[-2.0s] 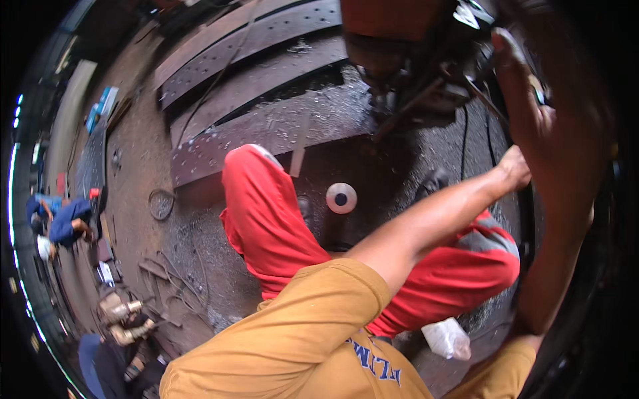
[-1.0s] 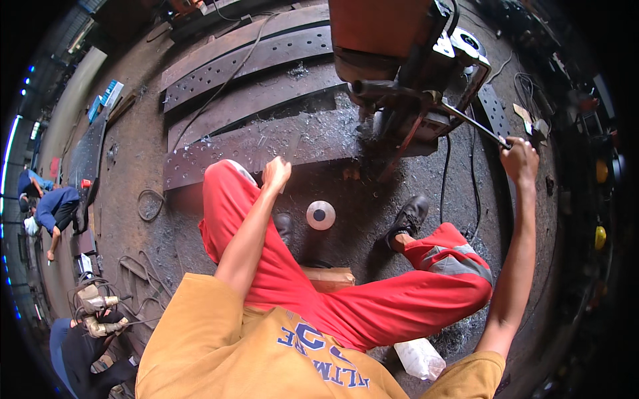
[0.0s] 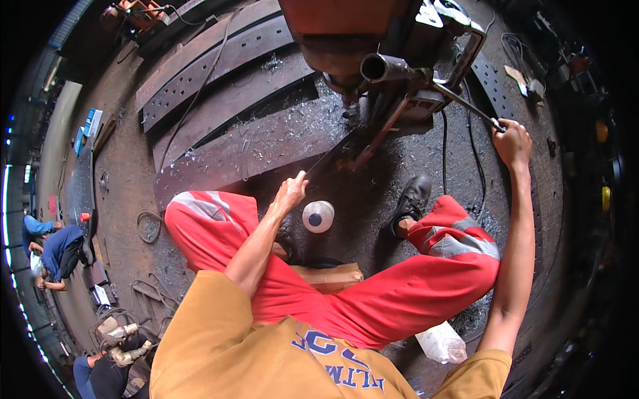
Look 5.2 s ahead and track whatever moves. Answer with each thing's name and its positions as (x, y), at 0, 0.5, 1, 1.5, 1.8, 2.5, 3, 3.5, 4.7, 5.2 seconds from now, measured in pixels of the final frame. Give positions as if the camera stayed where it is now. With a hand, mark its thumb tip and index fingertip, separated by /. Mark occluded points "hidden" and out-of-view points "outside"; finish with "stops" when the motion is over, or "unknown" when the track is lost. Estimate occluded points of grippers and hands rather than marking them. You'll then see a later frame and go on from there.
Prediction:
flat metal file: (321, 160) (326, 142) (332, 148) (333, 148) (339, 127) (332, 129) (324, 128) (286, 136) (258, 140) (288, 144)
three-spoke drill feed handle: (421, 78) (422, 79) (422, 81) (427, 81) (419, 77) (426, 82) (424, 81) (424, 82) (425, 80) (434, 86)
left hand: (306, 182)/(303, 177) (307, 173)/(303, 170) (311, 176)/(305, 175) (311, 173)/(306, 171) (329, 146)/(324, 149) (317, 157)/(312, 158) (317, 162)/(312, 164) (302, 163)/(298, 167) (274, 160)/(274, 163) (300, 166)/(300, 170)

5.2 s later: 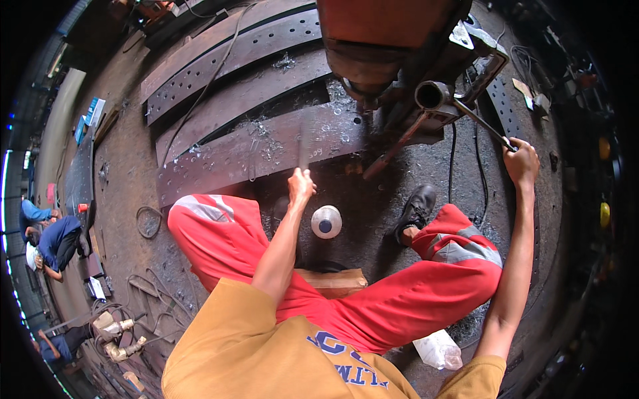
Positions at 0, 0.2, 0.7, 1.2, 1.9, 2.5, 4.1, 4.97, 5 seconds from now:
flat metal file: (305, 150) (305, 140) (351, 141) (347, 129) (342, 141) (295, 141) (285, 150) stops
left hand: (307, 169)/(307, 173) (311, 155)/(315, 160) (339, 158)/(339, 163) (342, 136)/(337, 138) (325, 155)/(319, 156) (302, 165)/(297, 168) (272, 173)/(262, 173) (300, 134)/(299, 134) (309, 135)/(307, 134)

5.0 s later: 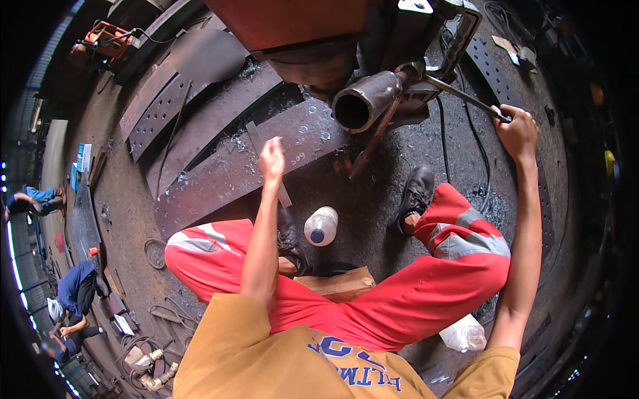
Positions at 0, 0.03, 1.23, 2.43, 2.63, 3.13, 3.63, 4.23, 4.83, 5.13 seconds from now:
plastic bottle with blue cap: (321, 226) (321, 226) (321, 226) (323, 224) (327, 202) (330, 172) (330, 172) stops
three-spoke drill feed handle: (413, 73) (412, 73) (411, 71) (418, 65) (409, 63) (403, 63) stops
left hand: (278, 140)/(278, 139) (288, 138)/(287, 137) (324, 120)/(320, 122) (324, 238)/(314, 205) (337, 206)/(320, 180) (332, 140)/(334, 155) (336, 138)/(336, 148) (336, 134)/(343, 144) stops

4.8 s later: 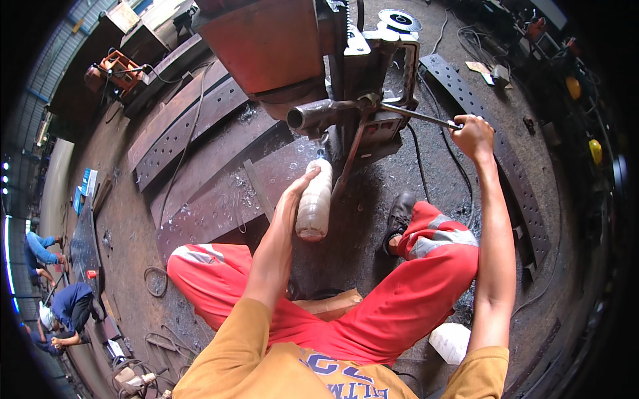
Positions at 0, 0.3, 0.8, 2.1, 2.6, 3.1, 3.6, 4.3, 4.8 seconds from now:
plastic bottle with blue cap: (315, 199) (315, 199) (313, 199) (317, 198) (316, 199) (316, 198) (321, 229) (314, 249) (316, 249)
three-spoke drill feed handle: (369, 103) (369, 102) (369, 101) (388, 100) (387, 100) (386, 99) (385, 99) (371, 101) (373, 102)
left hand: (319, 169)/(326, 179) (318, 168)/(326, 179) (317, 168)/(325, 178) (321, 166)/(327, 180) (320, 168)/(327, 183) (320, 168)/(327, 185) (333, 215)/(314, 206) (315, 257)/(307, 233) (280, 237)/(277, 231)
right hand: (453, 124)/(456, 120) (453, 124)/(456, 120) (453, 123)/(455, 118) (456, 124)/(459, 120) (456, 123)/(459, 120) (456, 123)/(459, 119) (454, 125)/(459, 118) (408, 34)/(406, 10) (283, 183)/(279, 177)

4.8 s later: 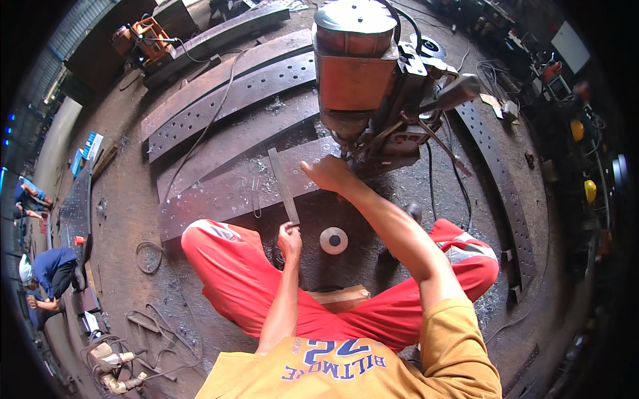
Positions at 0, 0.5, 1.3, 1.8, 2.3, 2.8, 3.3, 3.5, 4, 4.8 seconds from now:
left hand: (296, 227)/(292, 221) (310, 126)/(323, 135) (351, 170)/(341, 170) (350, 170)/(342, 167) (349, 170)/(338, 169) stops
right hand: (316, 173)/(313, 167) (390, 184)/(393, 184) (411, 194)/(406, 184) (457, 196)/(456, 191) (449, 190)/(446, 182) (446, 191)/(444, 183) stops

